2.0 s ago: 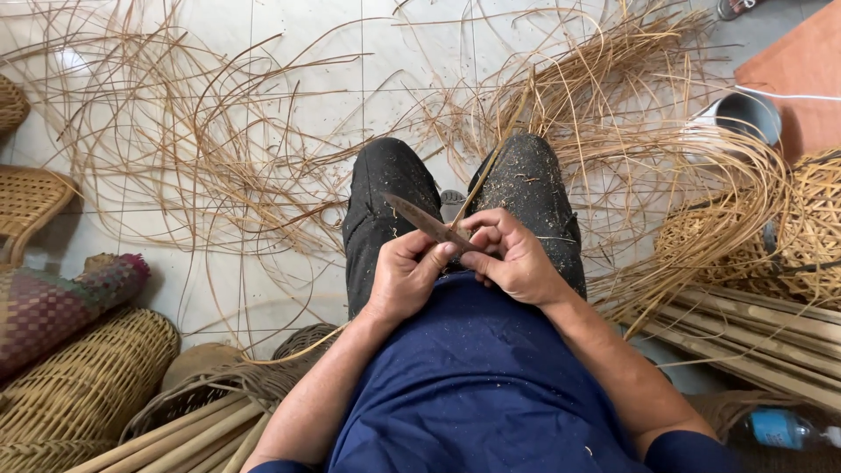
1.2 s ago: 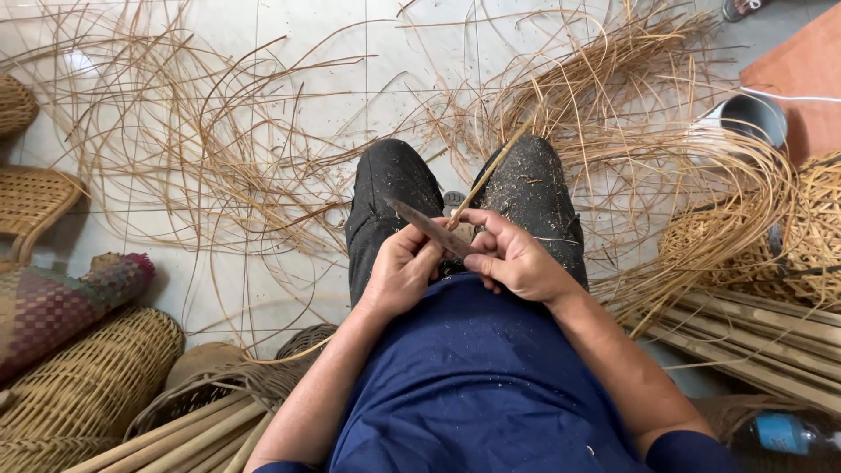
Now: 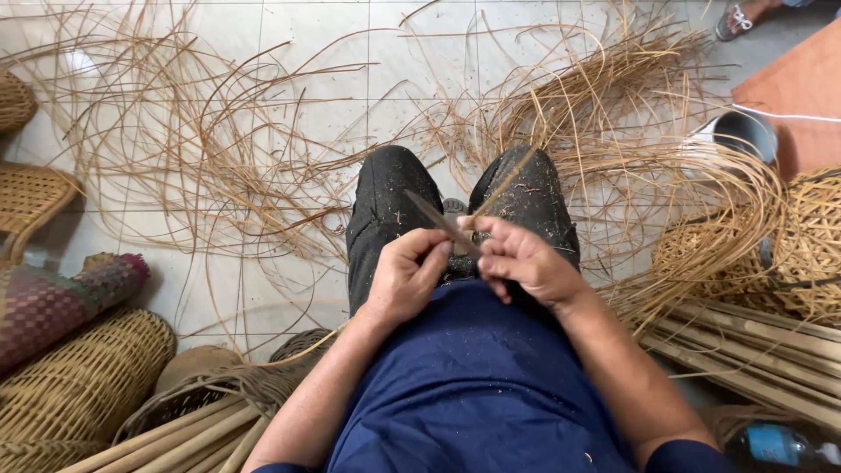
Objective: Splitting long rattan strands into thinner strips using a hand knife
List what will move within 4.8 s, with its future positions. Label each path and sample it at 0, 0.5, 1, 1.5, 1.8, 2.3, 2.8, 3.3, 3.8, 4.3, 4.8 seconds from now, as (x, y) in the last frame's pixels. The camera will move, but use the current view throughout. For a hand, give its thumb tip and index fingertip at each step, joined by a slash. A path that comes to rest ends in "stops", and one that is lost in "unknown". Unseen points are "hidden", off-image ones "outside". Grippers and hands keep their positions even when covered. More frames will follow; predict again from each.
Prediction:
knife with black handle: (465, 243) (510, 235) (574, 179) (518, 220) (478, 237) (474, 247) (543, 190) (462, 255) stops
left hand: (448, 248)/(456, 242) (450, 257)/(453, 264) (448, 258)/(449, 261) (446, 254)/(452, 260) (457, 253)/(461, 258) (452, 255)/(456, 259) (448, 259)/(452, 261) (458, 251)/(461, 263) (459, 254)/(461, 261) (461, 247)/(460, 255) (458, 250)/(464, 240)
right hand: (482, 262)/(464, 225) (496, 241)/(475, 215) (565, 178)/(555, 143) (520, 222)/(505, 190) (489, 252)/(474, 216) (487, 261)/(468, 228) (543, 197)/(528, 165) (473, 272)/(455, 234) (469, 269)/(454, 224) (467, 264)/(470, 220) (465, 265)/(461, 217)

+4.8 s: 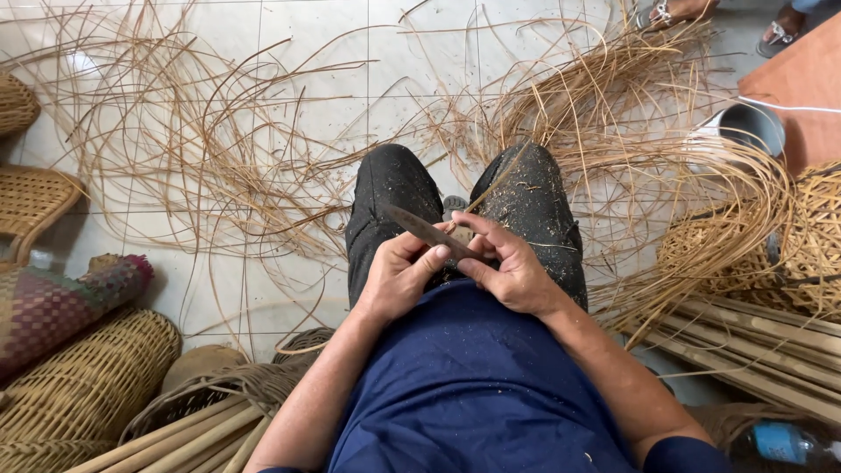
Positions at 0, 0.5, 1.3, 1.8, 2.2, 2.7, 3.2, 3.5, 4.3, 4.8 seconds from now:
knife with black handle: (457, 248) (456, 239) (454, 240) (543, 250) (549, 231) (535, 254) (484, 252) (523, 242) (467, 246) (462, 246)
long rattan strand: (453, 225) (460, 227) (462, 227) (458, 232) (462, 247) (465, 242) (475, 242) (467, 244) (468, 230) (462, 230)
left hand: (452, 249)/(458, 239) (460, 251)/(454, 249) (445, 247)/(450, 253) (446, 249)/(452, 238) (444, 264)/(450, 266) (454, 259)/(452, 262) (464, 259)/(459, 262) (458, 260)/(459, 261) (465, 270)/(466, 271) (462, 252)/(463, 260)
right hand: (460, 264)/(455, 216) (471, 261)/(462, 235) (466, 259)/(457, 228) (531, 255)/(510, 215) (540, 226)/(529, 192) (522, 254)/(503, 220) (501, 275)/(478, 234) (514, 245)/(498, 206) (482, 262)/(470, 223) (472, 265)/(474, 221)

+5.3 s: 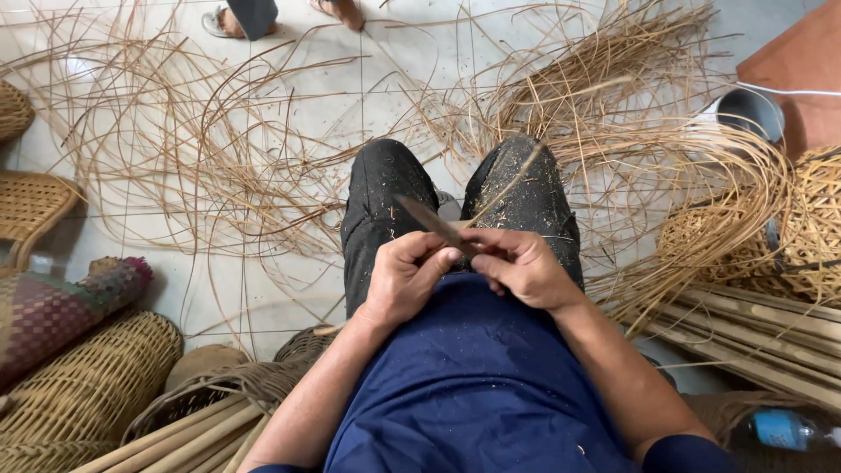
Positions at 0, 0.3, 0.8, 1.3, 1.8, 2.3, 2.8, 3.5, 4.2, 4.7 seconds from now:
knife with black handle: (460, 244) (588, 206) (462, 249) (457, 240) (547, 218) (546, 214) (510, 234) (552, 217) (496, 237) (466, 244)
left hand: (458, 253)/(454, 254) (439, 247)/(449, 242) (448, 254)/(459, 260) (446, 249)/(450, 258) (437, 249)/(446, 244) (442, 253)/(454, 252) (448, 251)/(457, 255) (443, 258)/(451, 253) (442, 251)/(447, 253) (445, 249)/(447, 248)
right hand: (477, 265)/(462, 236) (604, 160)/(592, 167) (478, 264)/(460, 221) (465, 261)/(453, 230) (534, 208)/(519, 171) (531, 206)/(519, 165) (500, 238)/(492, 212) (542, 210)/(529, 184) (488, 243)/(470, 206) (484, 264)/(461, 227)

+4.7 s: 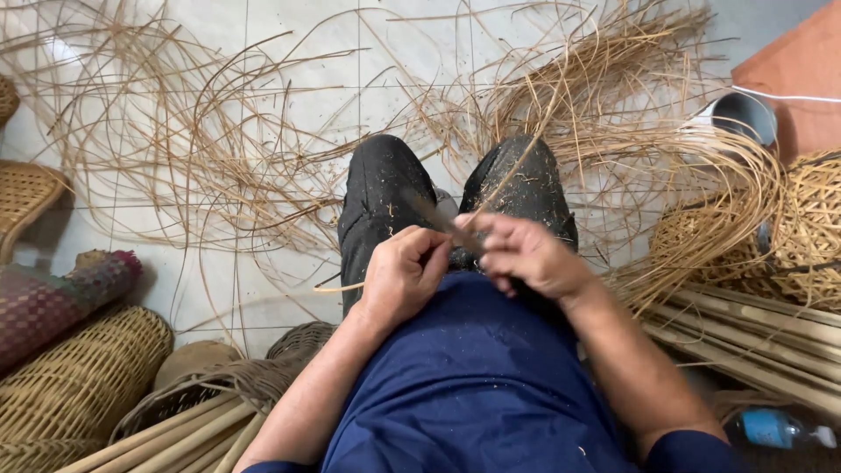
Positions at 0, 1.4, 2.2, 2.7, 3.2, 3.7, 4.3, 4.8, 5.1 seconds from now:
knife with black handle: (469, 242) (488, 216) (468, 233) (458, 249) (465, 248) (518, 229) (463, 248) (501, 242) (537, 216)
left hand: (449, 247)/(450, 246) (448, 256)/(458, 249) (456, 246)/(462, 245) (453, 255)/(452, 258) (455, 248)/(449, 261) (451, 256)/(448, 260) (454, 255)/(455, 263) (451, 249)/(456, 243) (446, 253)/(451, 247)
right hand: (486, 262)/(465, 225) (494, 233)/(484, 198) (479, 252)/(468, 217) (473, 265)/(458, 235) (486, 263)/(469, 223) (507, 227)/(490, 187) (478, 265)/(460, 220) (494, 245)/(473, 208) (526, 210)/(505, 177)

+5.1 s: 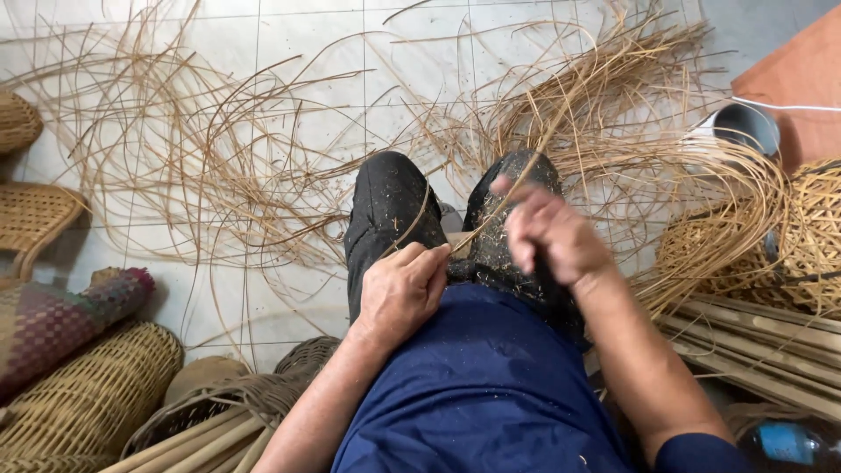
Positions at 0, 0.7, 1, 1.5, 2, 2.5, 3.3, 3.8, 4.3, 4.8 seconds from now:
knife with black handle: (531, 223) (566, 199) (459, 247) (456, 253) (455, 247) (555, 207) (582, 205) (503, 219) (551, 202) (610, 157)
left hand: (442, 262)/(447, 256) (443, 265)/(448, 257) (448, 257)/(453, 261) (461, 258)/(468, 257) (453, 254)/(453, 267) (443, 256)/(449, 247) (434, 258)/(438, 253) (446, 259)/(452, 254) (448, 263)/(448, 260) (436, 267)/(438, 264)
right hand: (519, 218)/(498, 186) (559, 183)/(549, 149) (475, 265)/(459, 220) (471, 272)/(459, 226) (464, 268)/(464, 230) (546, 208)/(548, 165) (568, 179)/(561, 206) (515, 236)/(501, 203) (546, 206)/(537, 164) (609, 164)/(602, 127)

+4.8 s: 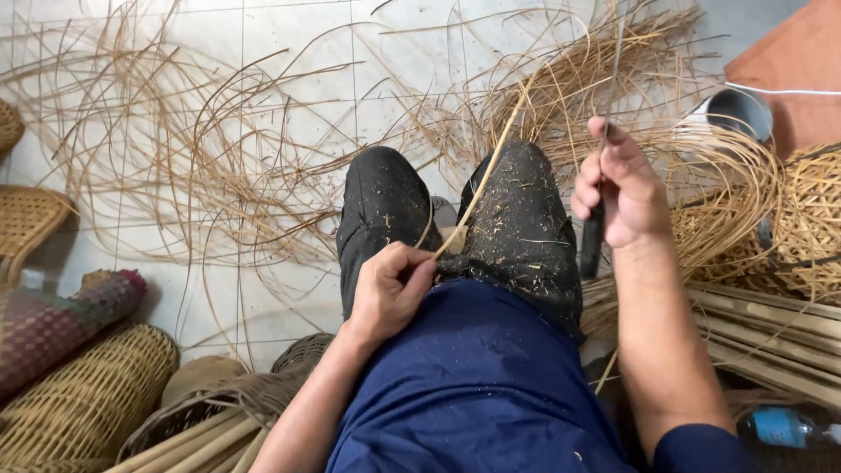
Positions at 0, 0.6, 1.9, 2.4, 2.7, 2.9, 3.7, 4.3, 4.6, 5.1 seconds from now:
knife with black handle: (603, 147) (553, 191) (546, 226) (569, 200) (559, 216) (466, 259) (467, 257) (532, 219) (468, 249) (465, 246)
long rattan strand: (445, 244) (457, 248) (482, 231) (463, 223) (476, 250) (471, 247) (467, 245) (462, 252) (473, 243) (470, 236)
left hand: (431, 265)/(433, 262) (443, 262)/(442, 258) (465, 246)/(469, 236) (449, 231)/(446, 227) (460, 264)/(465, 255) (458, 267)/(459, 264) (457, 266)/(460, 260) (451, 266)/(457, 259) stops
right hand: (603, 154)/(595, 117) (553, 194)/(532, 157) (548, 232)/(531, 194) (572, 221)/(554, 180) (549, 224)/(528, 179) (485, 280)/(464, 238) (487, 277)/(466, 241) (526, 221)/(509, 183) (487, 270)/(465, 233) (477, 263)/(466, 221)

